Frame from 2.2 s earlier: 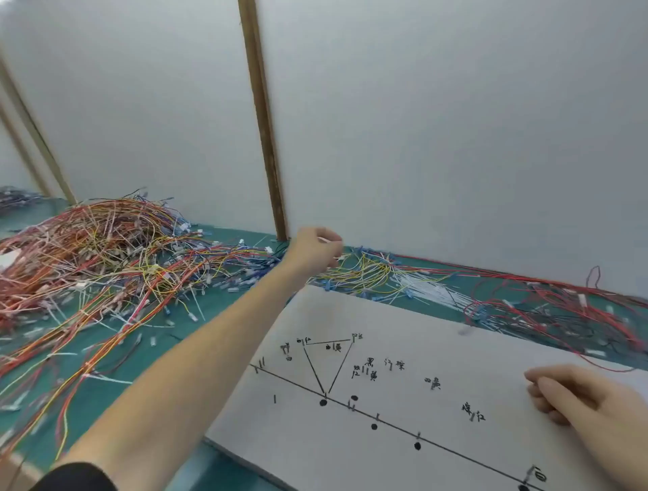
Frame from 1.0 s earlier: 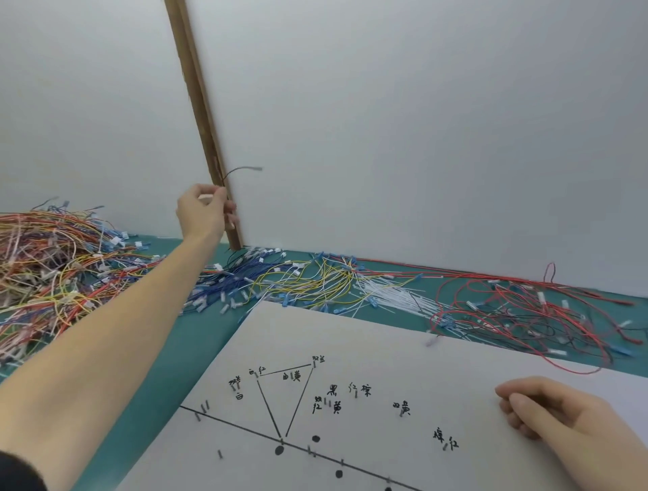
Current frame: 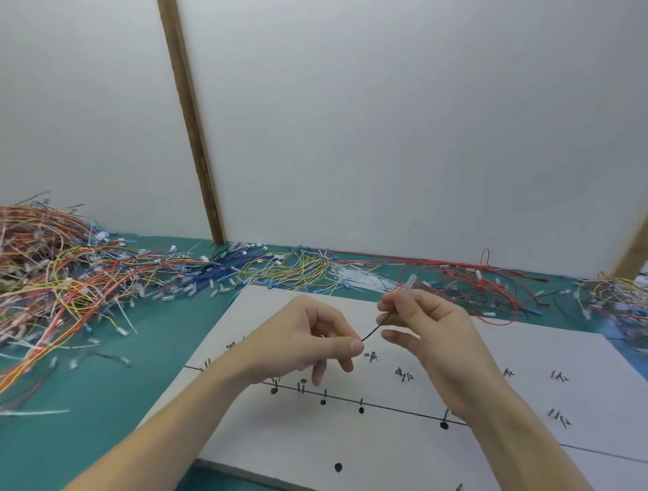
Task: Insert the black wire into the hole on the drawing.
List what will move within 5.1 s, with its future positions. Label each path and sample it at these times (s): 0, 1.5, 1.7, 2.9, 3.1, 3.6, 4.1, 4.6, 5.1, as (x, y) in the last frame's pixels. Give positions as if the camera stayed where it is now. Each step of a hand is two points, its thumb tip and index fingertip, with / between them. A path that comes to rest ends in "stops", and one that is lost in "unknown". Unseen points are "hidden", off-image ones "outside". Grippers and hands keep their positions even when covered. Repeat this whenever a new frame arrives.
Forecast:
short black wire: (368, 336) (314, 388) (309, 391) (303, 400) stops
left hand: (359, 342)/(354, 349) (315, 335)/(319, 329) (313, 334)/(317, 328) (313, 356)/(319, 347) (319, 358)/(319, 350) (314, 354)/(316, 351) (313, 354)/(316, 352) (318, 355)/(316, 351) (273, 288)/(277, 286)
right hand: (399, 291)/(382, 301) (319, 396)/(327, 394) (315, 398)/(331, 414) (296, 423)/(303, 431) (281, 422)/(296, 429) (304, 418)/(294, 414) (305, 421)/(298, 413) (315, 409)/(310, 413) (317, 390)/(312, 388)

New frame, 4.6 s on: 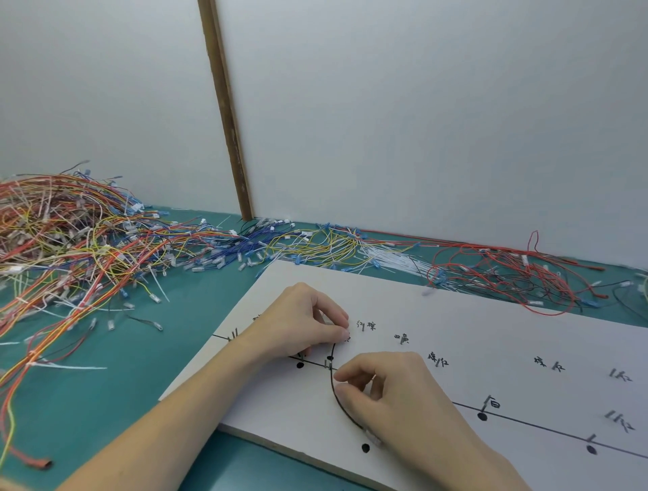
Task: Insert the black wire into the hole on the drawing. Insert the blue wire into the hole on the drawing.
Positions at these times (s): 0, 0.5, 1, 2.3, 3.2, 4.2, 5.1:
short black wire: (332, 383) (341, 372) stops
blue wire with white connector: hidden hidden hidden (237, 190) (249, 161) (472, 222) (339, 424)
left hand: (345, 333)/(344, 329) (301, 262)/(305, 260) (240, 239)/(245, 245) (224, 193)/(228, 194) (242, 156)/(259, 152) (414, 205)/(456, 200) (355, 342)/(353, 341)
right hand: (342, 386)/(336, 390) (345, 367)/(340, 365) (343, 369)/(338, 355) (340, 370)/(334, 374) (339, 370)/(334, 376) (411, 305)/(462, 237) (322, 365)/(298, 408)

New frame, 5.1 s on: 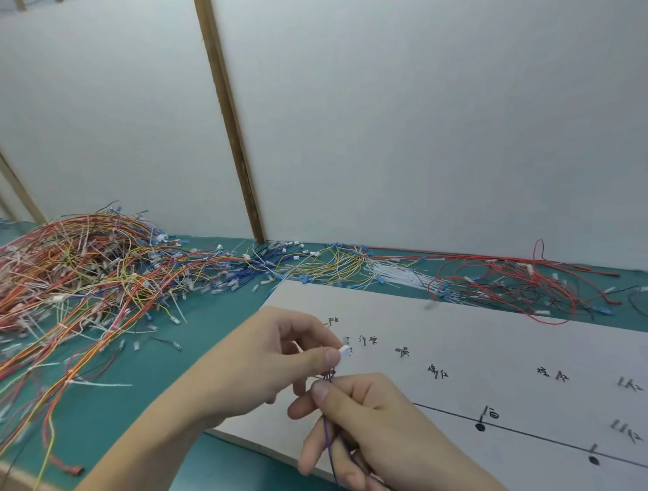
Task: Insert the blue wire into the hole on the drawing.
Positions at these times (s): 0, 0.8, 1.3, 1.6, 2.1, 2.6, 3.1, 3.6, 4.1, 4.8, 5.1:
blue wire with white connector: (328, 430) (308, 378) (326, 375) (327, 369) (317, 374) (316, 379) (308, 381) (307, 380) (302, 382) (300, 377) (299, 377)
left hand: (343, 354)/(342, 353) (289, 291)/(302, 296) (322, 291)/(323, 293) (339, 307)/(334, 304) (336, 315)/(336, 311) (322, 302)/(327, 300) (322, 382)/(315, 377) (296, 380)/(312, 380) (276, 368)/(292, 377) (267, 338)/(271, 336) (262, 330)/(275, 328)
right hand: (312, 375)/(292, 416) (314, 386)/(297, 399) (337, 370)/(318, 358) (334, 376)/(327, 352) (323, 403)/(331, 403) (308, 423)/(300, 434) (280, 445)/(278, 448) outside/(258, 447) (287, 452)/(276, 423) (293, 440)/(285, 430) (296, 441)/(285, 431)

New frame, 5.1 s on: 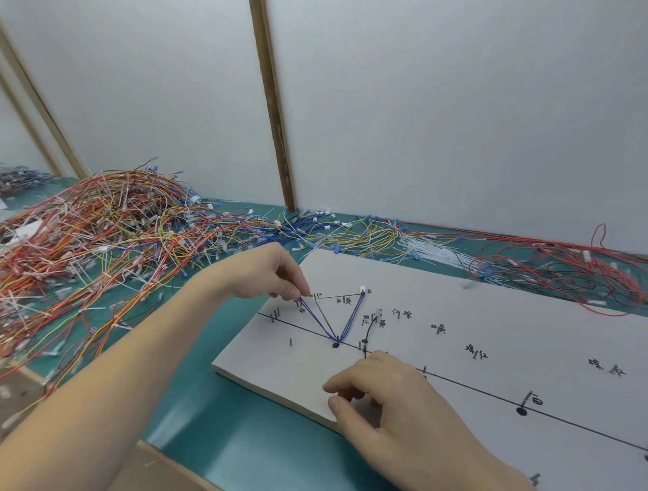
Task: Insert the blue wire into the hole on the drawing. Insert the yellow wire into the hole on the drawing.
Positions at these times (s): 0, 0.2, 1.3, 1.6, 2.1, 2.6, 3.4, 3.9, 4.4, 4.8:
blue wire with white connector: (337, 341) (337, 341) (336, 341) (336, 341) (337, 341) (351, 322) (355, 320) (339, 341) stops
left hand: (295, 294)/(308, 293) (294, 296)/(307, 294) (296, 301)/(304, 297) (291, 294)/(306, 302) (296, 288)/(312, 294) (349, 330)/(350, 329) (346, 336)/(350, 339) (346, 230)/(348, 217) (343, 234)/(343, 244) (327, 177)/(331, 183)
right hand: (334, 402)/(321, 391) (330, 403)/(320, 392) (332, 406)/(321, 395) (333, 405)/(320, 394) (331, 402)/(320, 394) (332, 403)/(324, 396) (334, 396)/(324, 388) (346, 382)/(333, 378) (344, 379)/(330, 374) (347, 377)/(332, 364)

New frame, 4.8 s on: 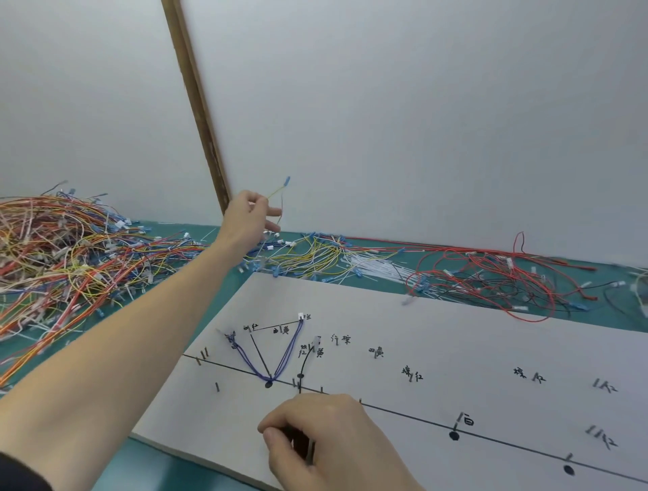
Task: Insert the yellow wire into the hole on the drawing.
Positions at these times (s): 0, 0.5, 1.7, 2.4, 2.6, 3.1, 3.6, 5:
yellow and white wire with blue connectors: (275, 211) (199, 151) (260, 434) (299, 382) (297, 385) (281, 391) (274, 397) (262, 406)
left hand: (259, 198)/(264, 204) (179, 117)/(187, 123) (278, 311)/(282, 321) (279, 307)/(283, 312) (280, 310)/(283, 316) (277, 320)/(285, 320) (274, 345)/(267, 352) (265, 389)/(264, 386)
right hand: (268, 431)/(255, 415) (271, 425)/(260, 423) (246, 437)/(228, 460) (304, 385)/(293, 365) (296, 394)/(289, 364) (274, 429)/(268, 395) (274, 425)/(260, 422) outside/(254, 415)

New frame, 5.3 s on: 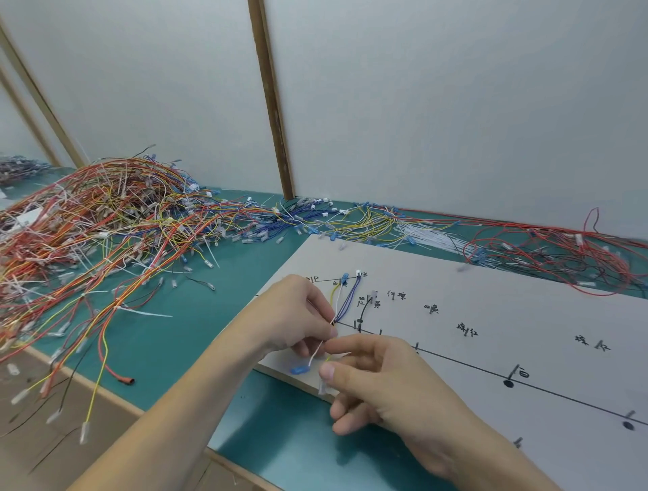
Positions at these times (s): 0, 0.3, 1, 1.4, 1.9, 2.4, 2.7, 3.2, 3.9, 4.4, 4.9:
yellow and white wire with blue connectors: (328, 335) (331, 333) (342, 324) (346, 327) (345, 326) (346, 327) (347, 327) (345, 329) (340, 322) (337, 324) (325, 316)
left hand: (327, 334)/(325, 321) (327, 331)/(332, 324) (320, 318)/(344, 322) (321, 319)/(345, 318) (324, 323)/(346, 316) (322, 326)/(345, 318) (325, 324)/(348, 318) (326, 315)/(349, 315) (319, 318)/(350, 319) (307, 318)/(340, 320) (284, 296)/(292, 298)
right hand: (317, 370)/(323, 352) (317, 369)/(322, 353) (377, 335)/(352, 332) (398, 321)/(392, 331) (370, 293)/(371, 294) (372, 290)/(363, 292) (371, 293)/(367, 290) (375, 293)/(363, 286) (344, 320)/(334, 315) (349, 321)/(336, 319) (329, 323)/(314, 317)

